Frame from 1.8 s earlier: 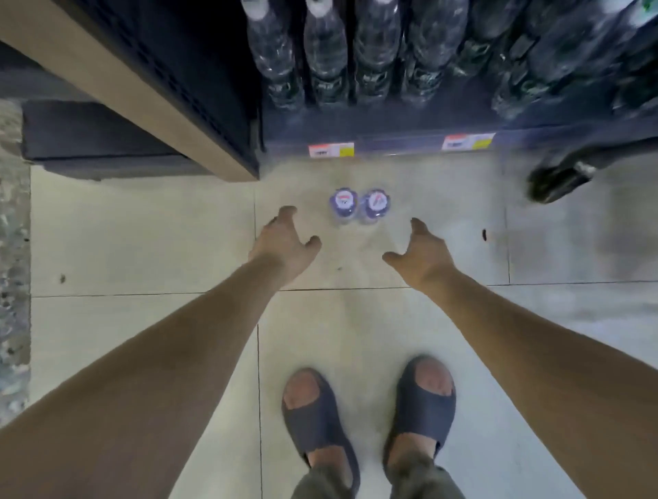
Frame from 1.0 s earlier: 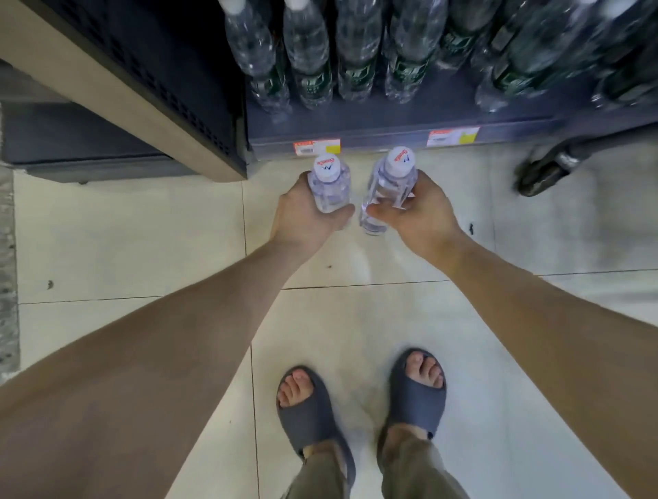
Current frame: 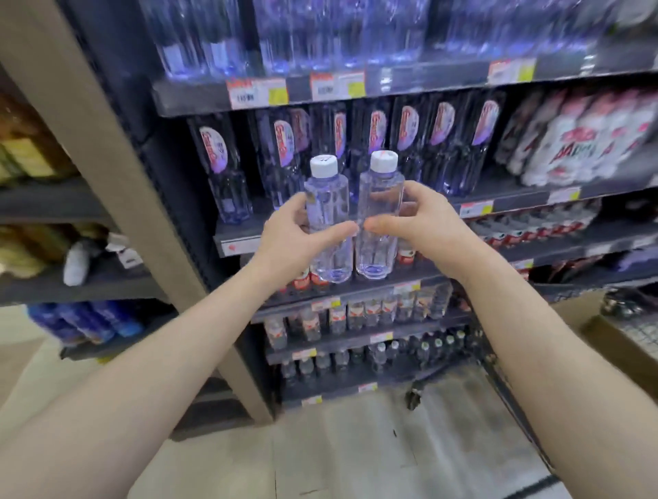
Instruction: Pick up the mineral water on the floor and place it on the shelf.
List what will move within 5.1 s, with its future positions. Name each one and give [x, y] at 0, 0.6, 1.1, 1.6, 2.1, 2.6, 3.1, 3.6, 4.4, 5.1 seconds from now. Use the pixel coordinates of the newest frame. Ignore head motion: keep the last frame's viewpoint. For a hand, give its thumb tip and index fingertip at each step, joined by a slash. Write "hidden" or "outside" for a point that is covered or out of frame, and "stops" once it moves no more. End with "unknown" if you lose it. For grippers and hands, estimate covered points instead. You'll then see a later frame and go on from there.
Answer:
clear water bottle with white cap: [329, 221] [356, 28] outside outside [424, 0] [425, 7] outside outside [446, 2] [445, 2]
clear water bottle with white cap: [378, 216] [445, 17] outside outside [440, 6] [433, 4] outside hidden hidden hidden
left hand: [353, 226]/[329, 208] outside/[352, 14] outside outside outside outside outside outside outside outside
right hand: [365, 222]/[372, 201] outside outside outside outside [426, 5]/outside [454, 3]/outside outside [435, 10]/outside outside

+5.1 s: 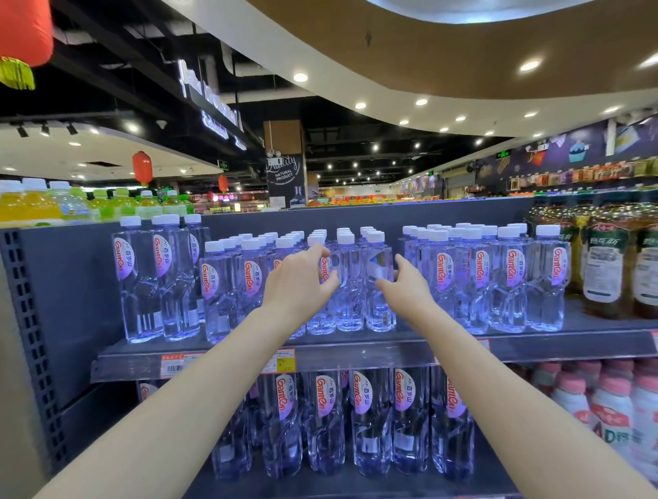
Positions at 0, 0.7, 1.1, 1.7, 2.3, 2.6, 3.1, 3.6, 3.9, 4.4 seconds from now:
left hand: [334, 267]/[329, 252] [343, 265]/[337, 242] [343, 266]/[340, 244] [344, 276]/[338, 252] [335, 283]/[326, 257] [332, 284]/[322, 260] [335, 270]/[322, 240] [324, 255]/[319, 226] [330, 261]/[323, 230] [327, 264]/[323, 233]
right hand: [382, 277]/[400, 251] [366, 289]/[393, 272] [369, 304]/[396, 278] [369, 305]/[388, 288] [371, 308]/[386, 290] [370, 309]/[388, 287] [371, 280]/[389, 250] [348, 241]/[328, 238] [346, 238]/[346, 247] [336, 243]/[353, 246]

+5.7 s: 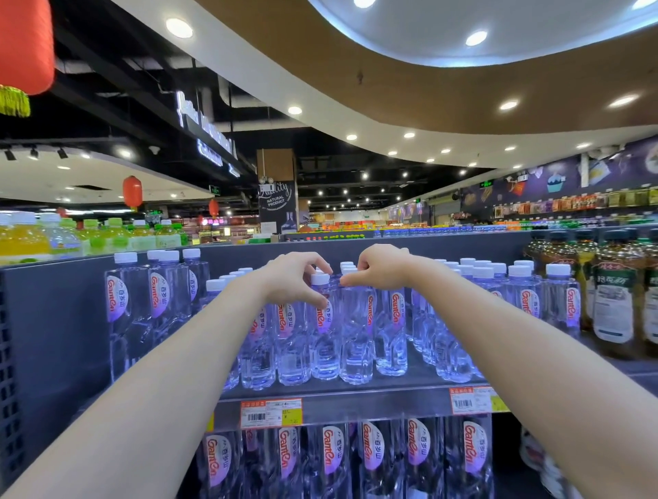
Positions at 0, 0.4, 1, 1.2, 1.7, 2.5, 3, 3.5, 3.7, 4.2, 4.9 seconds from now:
left hand: [329, 305]/[331, 273] [329, 303]/[333, 272] [335, 300]/[339, 271] [333, 299]/[337, 269] [330, 299]/[337, 270] [307, 296]/[301, 276] [302, 301]/[302, 271] [302, 302]/[297, 273] [302, 301]/[298, 272] [334, 288]/[315, 257] [338, 302]/[328, 270]
right hand: [337, 276]/[372, 275] [334, 275]/[370, 278] [349, 279]/[366, 284] [350, 277]/[371, 282] [347, 277]/[368, 281] [329, 264]/[343, 262] [313, 274]/[324, 283] [317, 276]/[325, 284] [318, 273]/[325, 278] [345, 275]/[357, 280] [349, 277]/[365, 286]

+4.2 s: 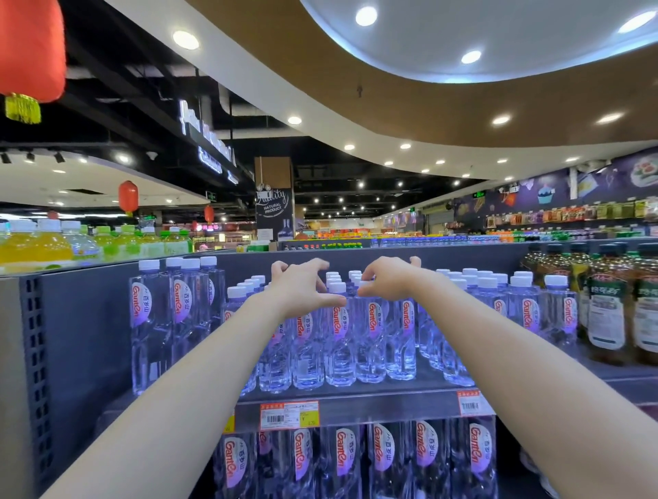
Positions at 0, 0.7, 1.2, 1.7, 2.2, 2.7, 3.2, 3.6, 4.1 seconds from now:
left hand: [349, 295]/[329, 265] [352, 308]/[341, 278] [352, 308]/[342, 277] [352, 306]/[343, 277] [351, 309]/[342, 277] [368, 315]/[349, 277] [363, 319]/[350, 279] [363, 315]/[349, 276] [342, 299]/[333, 268]
right hand: [358, 283]/[369, 288] [362, 286]/[377, 294] [380, 287]/[378, 266] [391, 285]/[389, 277] [391, 285]/[391, 279] [389, 288]/[382, 276] [366, 297]/[365, 275] [367, 295]/[364, 276] [381, 288]/[378, 261]

